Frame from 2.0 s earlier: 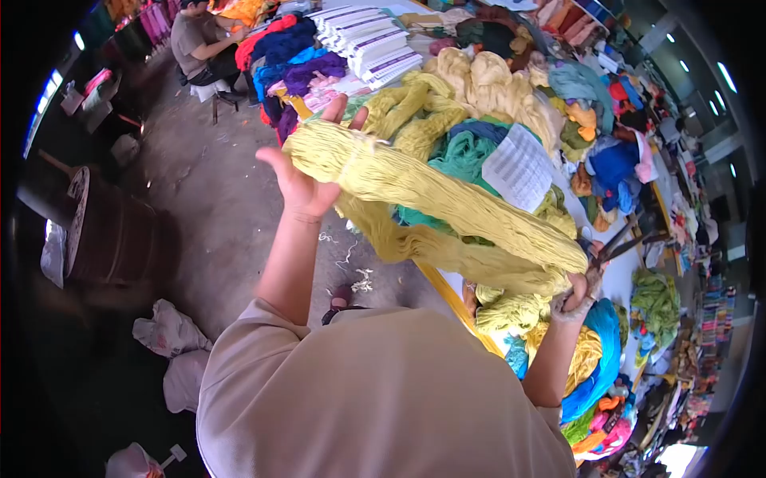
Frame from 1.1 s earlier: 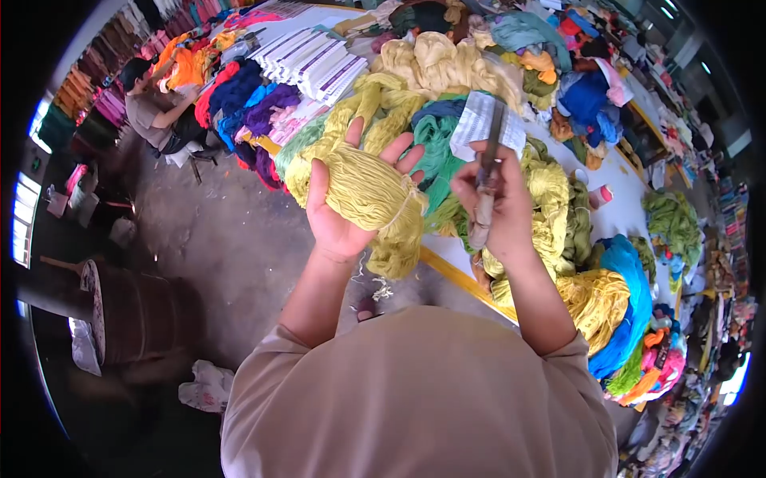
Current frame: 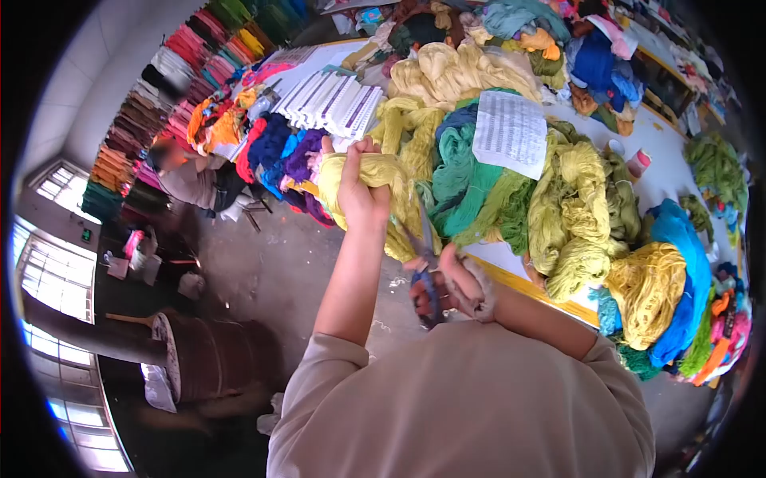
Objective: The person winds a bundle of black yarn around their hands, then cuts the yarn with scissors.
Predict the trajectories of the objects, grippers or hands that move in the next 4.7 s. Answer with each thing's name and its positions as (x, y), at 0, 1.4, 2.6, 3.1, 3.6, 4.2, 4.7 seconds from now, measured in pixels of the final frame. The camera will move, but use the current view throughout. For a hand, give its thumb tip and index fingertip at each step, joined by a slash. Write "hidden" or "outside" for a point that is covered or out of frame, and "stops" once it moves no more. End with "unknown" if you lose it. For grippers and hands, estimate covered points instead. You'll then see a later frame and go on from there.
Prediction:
large metal scissors: (429, 263) (364, 255) (313, 216) (364, 246) (319, 269) (329, 268) (335, 250)
yellow yarn skein: (377, 191) (230, 238) (273, 246) (242, 255) (219, 260) (225, 260) (256, 275)
left hand: (351, 149)/(330, 138) (294, 243)/(325, 254) (300, 237)/(277, 192) (242, 239)/(255, 224) (236, 237)/(239, 233) (244, 233)/(250, 233) (272, 236)/(286, 242)
right hand: (444, 245)/(413, 268) (356, 266)/(363, 271) (310, 261)/(308, 200) (369, 256)/(341, 231) (320, 272)/(315, 280) (326, 261)/(327, 277) (335, 276)/(335, 267)

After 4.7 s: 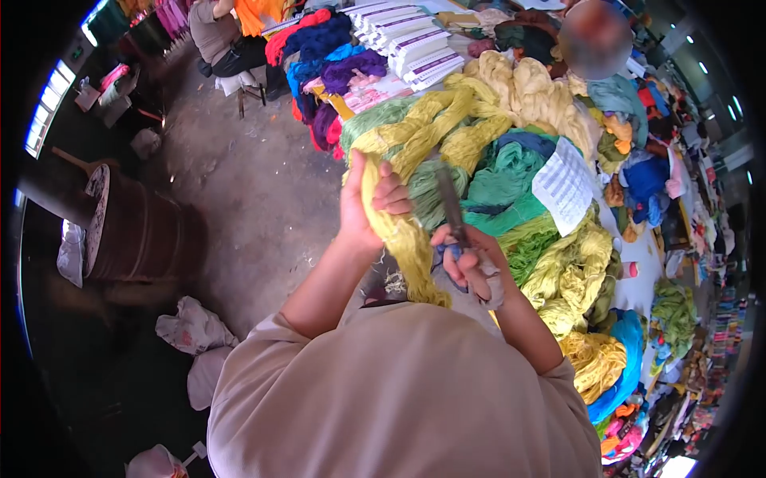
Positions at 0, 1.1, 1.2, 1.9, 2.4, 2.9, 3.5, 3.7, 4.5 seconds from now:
large metal scissors: (456, 227) (580, 56) (594, 68) (599, 283) (675, 287) (663, 314) (464, 178) (431, 140) (544, 154)
yellow yarn skein: (397, 227) (508, 66) (509, 93) (501, 112) stops
yellow yarn skein: (584, 265) (584, 265) (584, 265) (588, 257) (632, 282) (588, 250) (396, 127) (324, 129) (325, 157)
left hand: (352, 152)/(380, 174) (432, 99)/(440, 104) (431, 106)/(440, 115) (446, 161)/(443, 167) (624, 274)/(629, 245) (569, 150)/(574, 154) (382, 109)/(407, 70) (286, 161)/(281, 71) (173, 174)/(185, 119)
right hand: (445, 259)/(437, 242) (575, 64)/(574, 42) (584, 72)/(591, 52) (593, 279)/(605, 277) (660, 286)/(672, 273) (650, 317)/(658, 303) (418, 200)/(468, 146) (383, 168)/(412, 113) (526, 158)/(541, 144)

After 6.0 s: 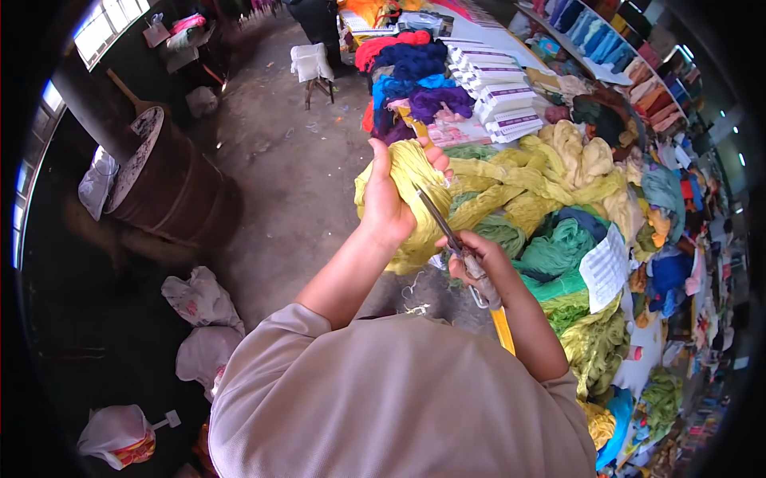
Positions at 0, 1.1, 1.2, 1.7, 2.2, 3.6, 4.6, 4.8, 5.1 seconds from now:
large metal scissors: (457, 245) (456, 238) (458, 244) (454, 232) (500, 207) (505, 235) (448, 233) (441, 238) (447, 242)
yellow yarn skein: (410, 191) (410, 199) (405, 197) (415, 197) (429, 190) (387, 197) (406, 185) (401, 178) (415, 186)
left hand: (369, 141)/(425, 139) (378, 146)/(425, 151) (368, 144)/(414, 144) (391, 149)/(436, 156) (484, 233)/(498, 159) (340, 151)/(345, 138) (398, 187)/(406, 205) (392, 173)/(396, 196) (402, 170)/(408, 199)
right hand: (449, 264)/(440, 246) (455, 237)/(438, 235) (459, 245)/(442, 242) (444, 241)/(438, 230) (456, 233)/(486, 175) (454, 243)/(483, 204) (427, 260)/(435, 233) (425, 268)/(426, 255) (437, 264)/(433, 256)

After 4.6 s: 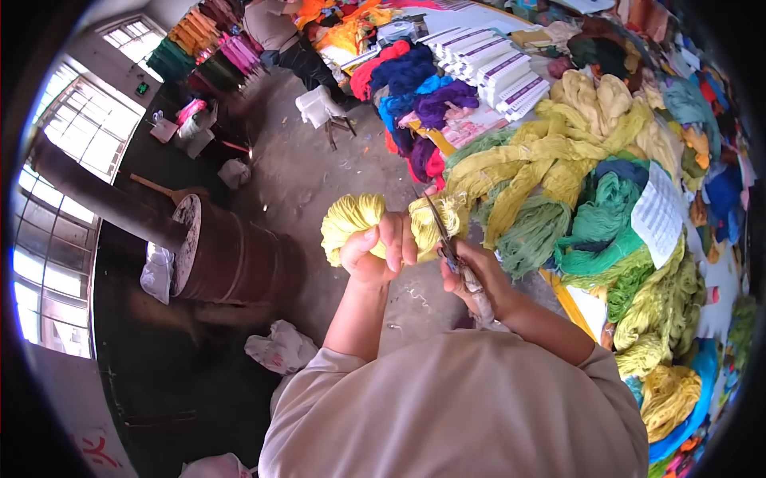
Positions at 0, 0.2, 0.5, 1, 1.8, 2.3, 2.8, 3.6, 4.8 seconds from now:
large metal scissors: (449, 249) (448, 254) (452, 257) (459, 259) (475, 243) (515, 215) (600, 214) (454, 273) (473, 269)
yellow yarn skein: (377, 225) (375, 218) (392, 220) (406, 227) (389, 226) (432, 232) (395, 215) (386, 237) (401, 248)
left hand: (368, 230)/(385, 242) (363, 217)/(378, 235) (373, 211)/(391, 233) (394, 220)/(411, 242) (360, 199)/(384, 218) (468, 243)/(460, 183) (297, 227)/(309, 186) (326, 202)/(349, 201) (352, 194)/(369, 224)
right hand: (435, 281)/(436, 253) (439, 287)/(439, 273) (445, 282)/(443, 274) (452, 273)/(443, 280) (472, 255)/(458, 259) (500, 253)/(494, 184) (594, 203)/(584, 184) (459, 287)/(441, 281) (486, 307)/(462, 281)

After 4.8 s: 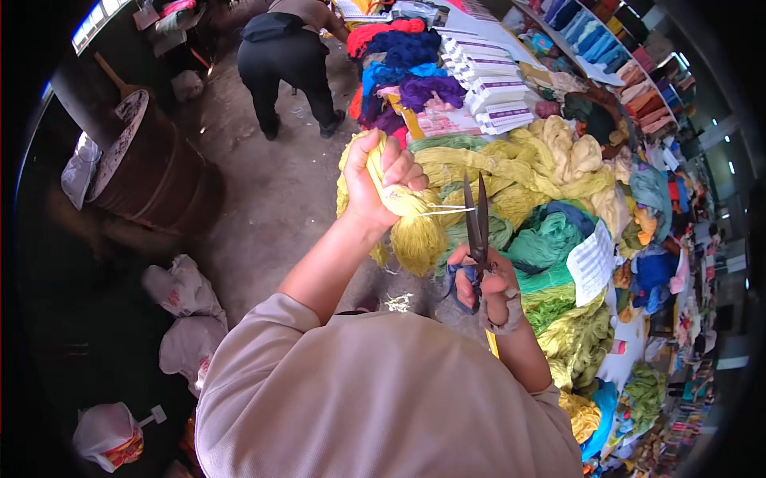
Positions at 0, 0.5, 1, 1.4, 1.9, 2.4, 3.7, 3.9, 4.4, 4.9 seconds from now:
large metal scissors: (479, 249) (509, 217) (490, 230) (448, 238) (448, 242) (481, 248) (529, 354) (550, 366) (578, 349) (581, 349)
yellow yarn skein: (401, 206) (432, 198) (384, 168) (386, 171) (387, 174) (406, 197) (410, 260) (463, 251) (491, 265) (477, 227)
left hand: (369, 130)/(376, 168) (482, 219)/(508, 168) (308, 139)/(375, 111) unknown
right hand: (498, 287)/(452, 258) (462, 254)/(499, 180) (464, 232)/(467, 200) (439, 253)/(423, 239) (436, 248)/(421, 236) (480, 264)/(460, 245) (535, 340)/(540, 334) (567, 353)/(574, 350) (588, 327)/(595, 319) (516, 287)/(508, 263)

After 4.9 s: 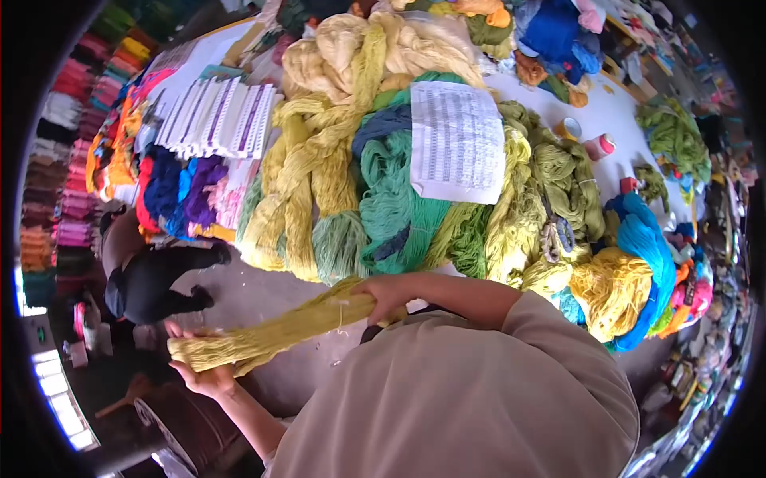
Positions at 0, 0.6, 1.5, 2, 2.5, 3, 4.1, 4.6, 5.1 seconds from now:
large metal scissors: (552, 227) (552, 227) (557, 217) (602, 239) (663, 247) (670, 261) stops
yellow yarn skein: (281, 331) (285, 154) (310, 185) stops
pale yellow-green yarn bunch: (515, 227) (515, 227) (515, 227) (515, 227) (515, 227) (515, 227) (565, 216) (558, 189) (558, 254)
black yarn bundle: hidden hidden hidden hidden hidden hidden (541, 266) (650, 244) (601, 230)
left hand: (174, 363)/(175, 327) (272, 216)/(299, 210) (381, 239)/(382, 243) (403, 255)/(394, 241) (449, 162)/(429, 148) (534, 301)/(563, 277) (565, 185)/(570, 161) (558, 170)/(558, 145) (523, 209)/(545, 206)
right hand: (368, 325)/(346, 303) (275, 144)/(282, 118) (560, 229)/(572, 216) (602, 256)/(611, 235) (656, 260)/(668, 251) (621, 292)/(631, 285) (550, 267)/(553, 255) (675, 229)/(669, 218) (619, 223)/(614, 196)

